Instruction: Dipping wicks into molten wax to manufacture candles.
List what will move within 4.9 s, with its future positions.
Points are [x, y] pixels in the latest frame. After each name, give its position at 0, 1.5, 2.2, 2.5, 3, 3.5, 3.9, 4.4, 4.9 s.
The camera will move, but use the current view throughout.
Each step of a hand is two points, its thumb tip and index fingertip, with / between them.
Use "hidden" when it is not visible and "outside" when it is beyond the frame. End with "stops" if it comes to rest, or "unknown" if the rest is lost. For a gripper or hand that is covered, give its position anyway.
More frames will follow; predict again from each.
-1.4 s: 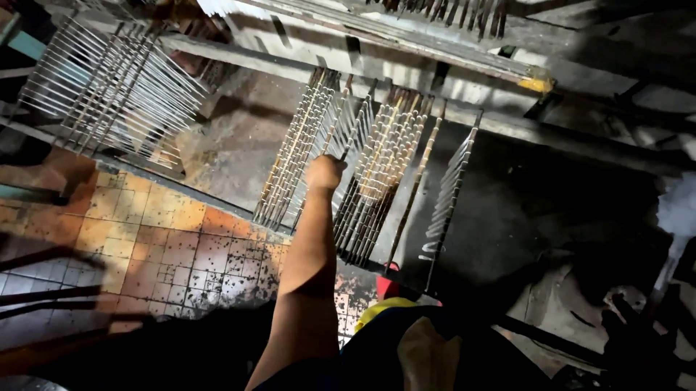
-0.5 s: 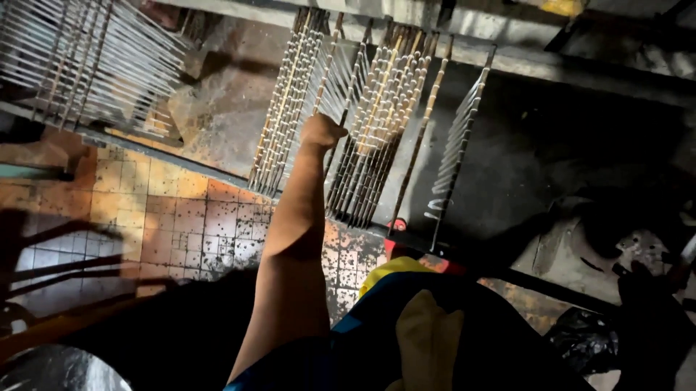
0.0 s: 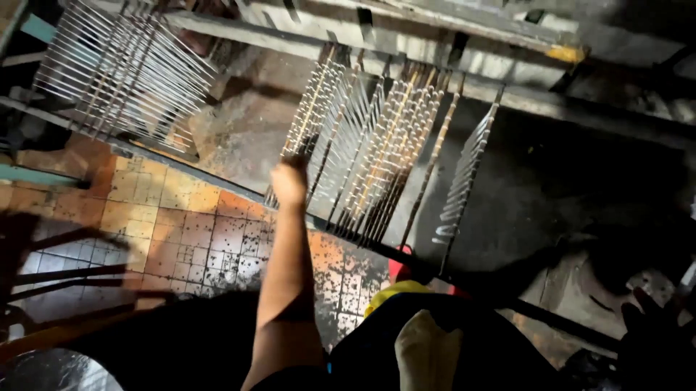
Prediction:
wax-coated pasta ladle: [689, 261] outside [670, 193] outside outside outside [693, 183] [687, 197] [694, 193]
wooden rod with white candles: [335, 128] [133, 63] [111, 349] [162, 201] [278, 51] [313, 101] [327, 115] [333, 115] [333, 123]
left hand: [303, 153]/[301, 166] [26, 176]/outside outside [74, 316]/[74, 296] [232, 150]/[234, 129] [282, 155]/[286, 152] [305, 163]/[310, 153] [308, 162]/[313, 155] [313, 165]/[317, 164]
right hand: [633, 333]/[626, 304] [669, 303]/[664, 277] [627, 295]/[625, 270] [644, 296]/[641, 269] [673, 296]/[671, 271] [638, 290]/[638, 270] [624, 283]/[628, 263] [625, 285]/[619, 273] [631, 285]/[630, 266]

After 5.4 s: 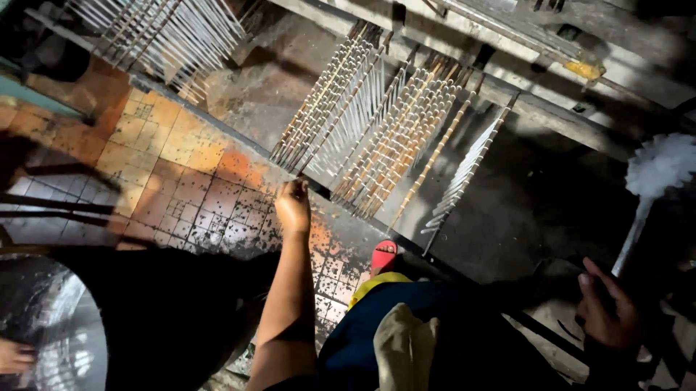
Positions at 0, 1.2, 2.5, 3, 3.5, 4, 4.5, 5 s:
wax-coated pasta ladle: [648, 195] [662, 208] outside outside outside [685, 232] [673, 226] [677, 231]
wooden rod with white candles: [471, 174] [471, 174] [468, 158] [457, 155] [461, 152] [453, 165] stops
left hand: [307, 181]/[304, 182] [364, 185]/[367, 187] [433, 223]/[426, 224] [423, 221]/[419, 216] [424, 223]/[420, 217] [331, 176]/[335, 188] [338, 185]/[334, 189] [338, 181]/[330, 188]
right hand: [584, 276]/[586, 261] [585, 296]/[589, 275] [615, 323]/[617, 306] [616, 325]/[619, 308] [614, 317]/[619, 299] [609, 309]/[610, 292] [597, 304]/[597, 287] [597, 310]/[599, 292]

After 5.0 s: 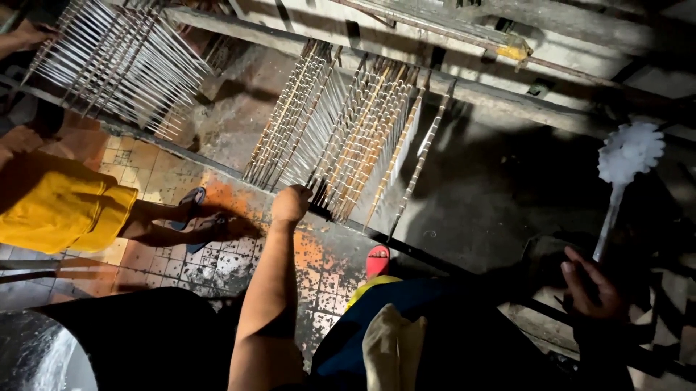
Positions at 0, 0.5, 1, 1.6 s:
wax-coated pasta ladle: [621, 180] [593, 107] [324, 31] outside
wooden rod with thin wicks: [335, 127] [285, 75] [138, 245] outside
left hand: [312, 191]/[307, 199] [231, 189]/[217, 207] outside/[85, 385] outside
right hand: [568, 268]/[567, 251] [569, 214]/[559, 190] [370, 109]/[354, 98] [88, 230]/[83, 239]

